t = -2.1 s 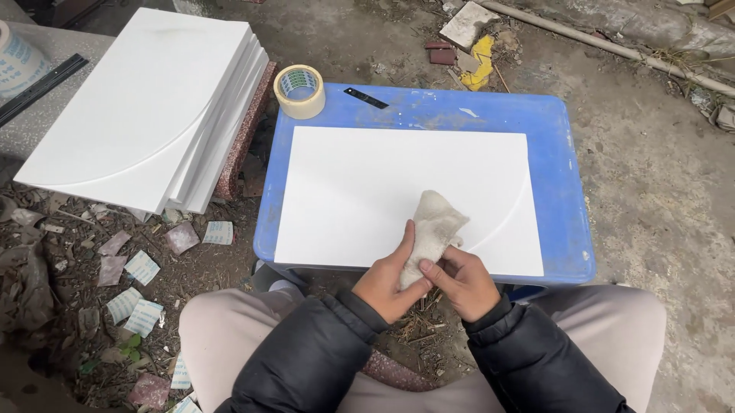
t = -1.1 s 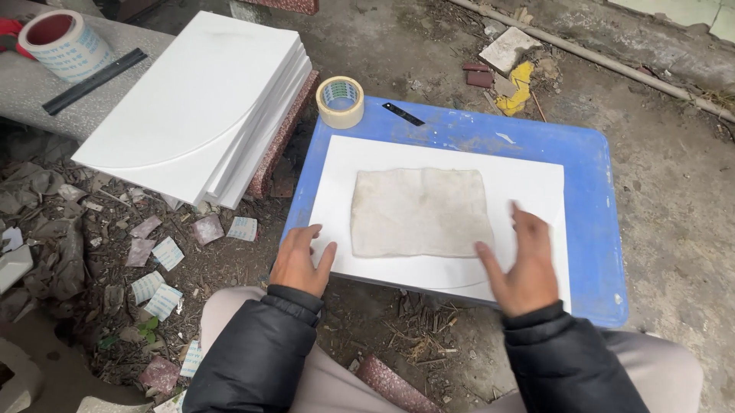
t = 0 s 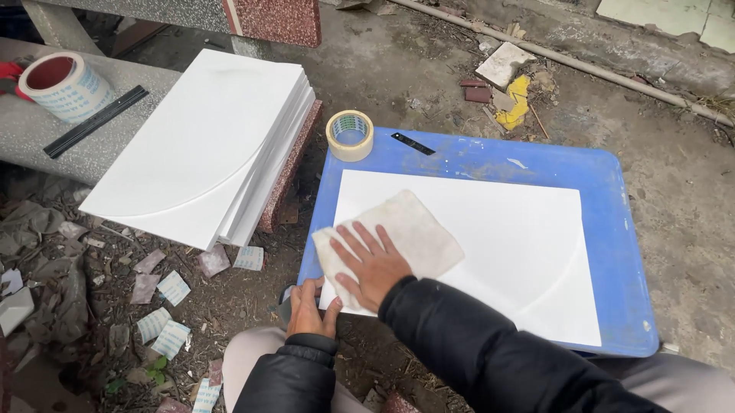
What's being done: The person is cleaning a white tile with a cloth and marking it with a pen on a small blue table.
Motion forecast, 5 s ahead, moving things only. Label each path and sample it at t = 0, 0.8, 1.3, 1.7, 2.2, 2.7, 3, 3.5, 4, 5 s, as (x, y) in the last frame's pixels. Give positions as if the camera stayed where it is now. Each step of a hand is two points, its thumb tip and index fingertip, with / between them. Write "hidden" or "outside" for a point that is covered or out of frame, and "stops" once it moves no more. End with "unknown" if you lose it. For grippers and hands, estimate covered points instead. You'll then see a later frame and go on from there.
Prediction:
white rectangular tile with curved groove and two holes: (459, 252) (455, 253) (465, 252) (461, 257) (456, 248) (456, 251) (455, 251) (453, 250) (487, 233) (539, 182)
off-white cleaning cloth: (388, 247) (438, 314) (394, 201) (564, 233) (399, 305) (566, 328) (581, 329) (588, 327) (560, 312) (719, 164)
left hand: (340, 298)/(326, 284) (334, 298)/(321, 283) (327, 295)/(317, 291) (323, 293)/(313, 292) (315, 292)/(310, 285) (332, 303)/(313, 275) (358, 320)/(330, 268) (353, 311)/(333, 264) (365, 300)/(338, 268) (404, 174)/(366, 161)
right hand: (339, 276)/(335, 240) (376, 332)/(381, 289) (340, 224)/(341, 190) (501, 225)/(523, 195) (340, 342)/(337, 299) (498, 343)/(516, 297) (507, 346)/(550, 290) (570, 343)/(557, 304) (572, 322)/(562, 292) outside

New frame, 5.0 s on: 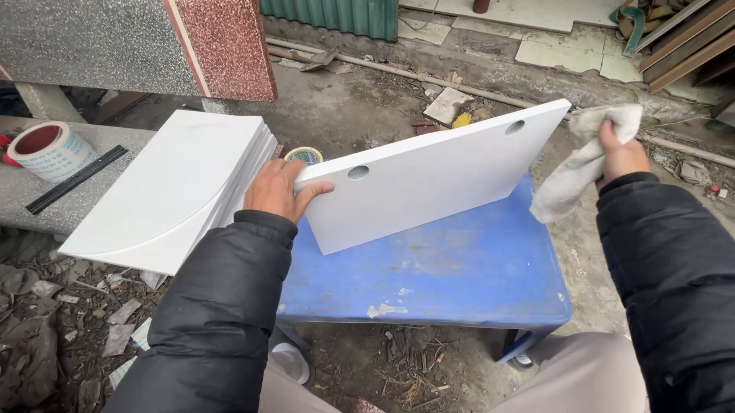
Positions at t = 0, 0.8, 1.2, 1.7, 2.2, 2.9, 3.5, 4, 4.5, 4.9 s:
white rectangular tile with curved groove and two holes: (431, 181) (416, 229) (416, 264) (407, 259) (407, 253) (407, 253) (412, 261) (419, 263) (422, 260) (411, 259)
off-white cleaning cloth: (580, 161) (598, 277) (573, 301) (547, 309) (548, 293) (427, 337) (498, 269) (361, 288) (339, 277) (464, 217)
left hand: (330, 186)/(302, 180) (289, 187)/(305, 222) (296, 212)/(293, 252) (305, 208)/(302, 241) (402, 253)/(389, 230) (428, 253)/(424, 258) (318, 324)/(303, 317) (317, 334)/(305, 336) (318, 336)/(310, 339) (318, 331)/(312, 339)
right hand: (605, 120)/(597, 131) (648, 263)/(631, 268) (598, 286)/(601, 275) (577, 295)/(565, 275) (557, 319)/(553, 267) (477, 316)/(420, 313) (462, 306)/(471, 262) (351, 321)/(341, 289) (332, 305)/(323, 274) (431, 237)/(438, 205)

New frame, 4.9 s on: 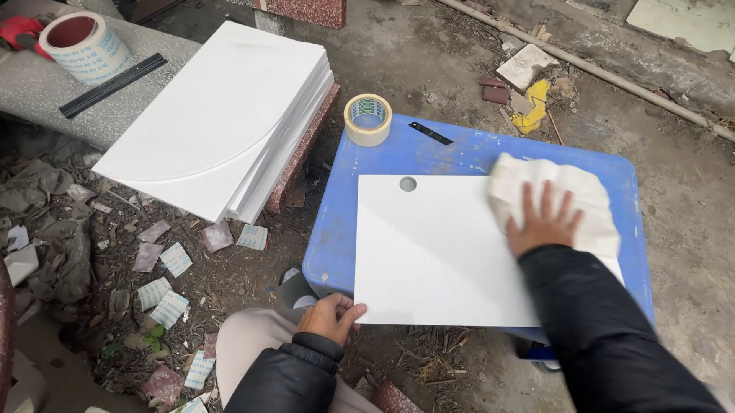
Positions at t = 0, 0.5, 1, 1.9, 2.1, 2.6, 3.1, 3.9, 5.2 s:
off-white cleaning cloth: (551, 210) (588, 240) (376, 203) (585, 242) (477, 294) (475, 295) (426, 271) (447, 225) (579, 197)
left hand: (365, 305)/(355, 309) (366, 306)/(355, 309) (364, 305)/(354, 313) (365, 304)/(354, 313) (364, 304)/(353, 313) (366, 303)/(354, 313) (366, 306)/(356, 314) (365, 303)/(354, 312) (360, 302)/(346, 296)
right hand: (505, 224)/(521, 188) (543, 255)/(557, 223) (364, 229)/(358, 198) (553, 277)/(551, 228) (459, 329)/(460, 289) (452, 326)/(453, 290) (421, 292)/(412, 259) (423, 251)/(422, 224) (544, 208)/(550, 185)

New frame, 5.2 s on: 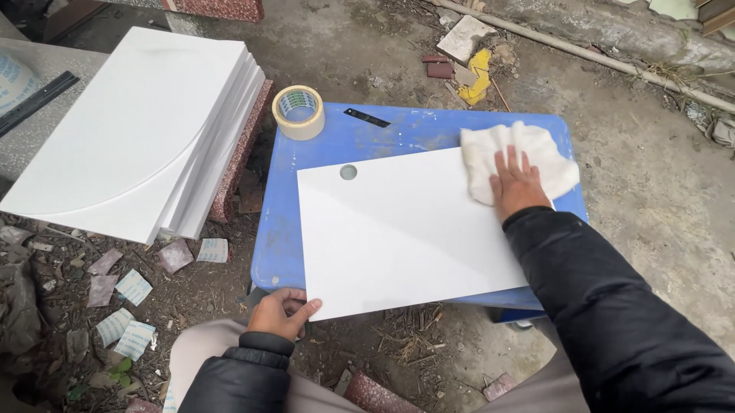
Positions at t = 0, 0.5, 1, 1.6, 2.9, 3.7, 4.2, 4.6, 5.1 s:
white rectangular tile with curved groove and two holes: (427, 225) (431, 224) (425, 226) (427, 229) (422, 224) (460, 224) (432, 163) (423, 226) (427, 229)
off-white cleaning cloth: (517, 163) (384, 266) (440, 280) (511, 155) (566, 271) (692, 255) (628, 271) (604, 259) (563, 206)
left hand: (318, 303)/(304, 299) (320, 306)/(308, 252) (325, 303)/(308, 252) (329, 303)/(315, 253) (328, 321)/(331, 280) (324, 296)/(319, 260) (318, 179)/(306, 190) (314, 288)/(320, 306) (331, 308)/(336, 311)
right hand: (486, 179)/(490, 155) (380, 303)/(371, 270) (422, 316)/(421, 280) (480, 165)/(487, 143) (554, 276)/(554, 254) outside/(717, 264) (663, 286)/(655, 278) (651, 266)/(621, 268) (611, 158)/(591, 189)

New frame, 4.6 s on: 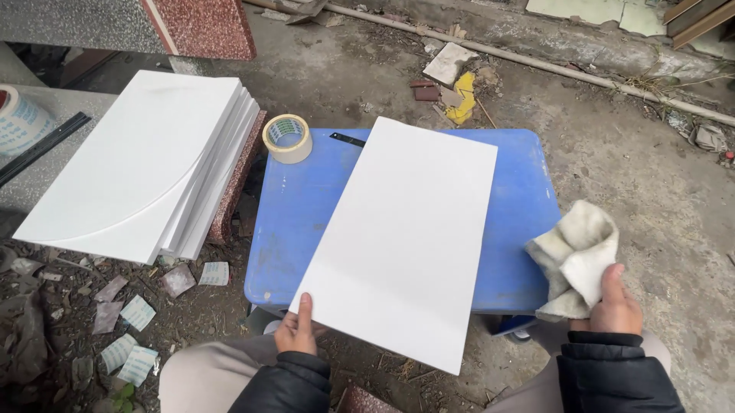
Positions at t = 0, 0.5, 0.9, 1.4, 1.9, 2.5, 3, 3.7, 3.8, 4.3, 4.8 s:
white rectangular tile with curved groove and two holes: (408, 235) (411, 238) (410, 241) (399, 240) (388, 232) (393, 232) (393, 234) (394, 234) (400, 233) (408, 235) (396, 236)
off-white cleaning cloth: (577, 258) (538, 210) (472, 168) (511, 203) (506, 279) (616, 280) (510, 206) (477, 185) (413, 189) (302, 233) (515, 210)
left hand: (306, 297)/(313, 316) (322, 316)/(329, 321) (363, 336)/(345, 358) (299, 276)/(296, 278) (284, 205)/(277, 208) (292, 205)/(267, 199) (296, 291)/(272, 273) (299, 294)/(281, 278) (301, 294)/(282, 277) (312, 315)/(282, 284) (308, 309)/(278, 276)
right hand: (616, 261)/(594, 266) (575, 164)/(563, 193) (440, 139)/(448, 138) (490, 146)/(507, 177) (507, 218)/(512, 238) (648, 268)/(632, 252) (480, 226)/(492, 207) (429, 188)/(458, 161) (369, 202)/(385, 170) (274, 273)/(271, 237) (477, 216)/(491, 187)

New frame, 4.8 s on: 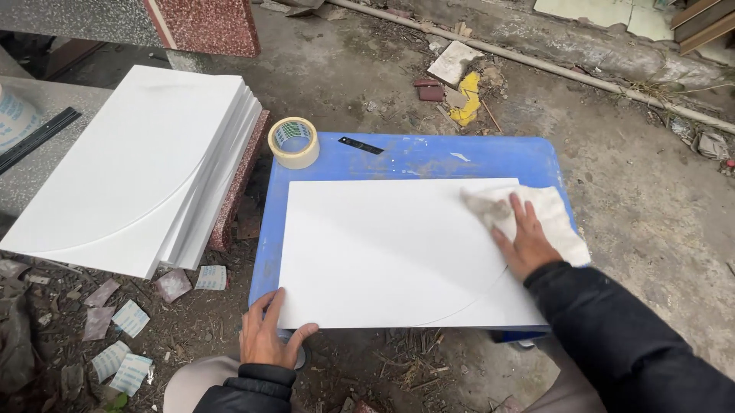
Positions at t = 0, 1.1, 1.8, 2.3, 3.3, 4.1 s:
off-white cleaning cloth: (531, 224) (499, 163) (316, 192) (292, 290) (516, 341) (531, 212)
left hand: (313, 324)/(282, 289) (324, 321)/(293, 291) (330, 320)/(287, 292) (316, 346)/(261, 287) (505, 387)/(512, 342) (335, 311)/(296, 276)
right hand: (491, 229)/(505, 198) (464, 155)/(486, 167) (279, 225)/(289, 206) (286, 346)/(277, 325) (543, 305)/(548, 291) (528, 220)/(541, 215)

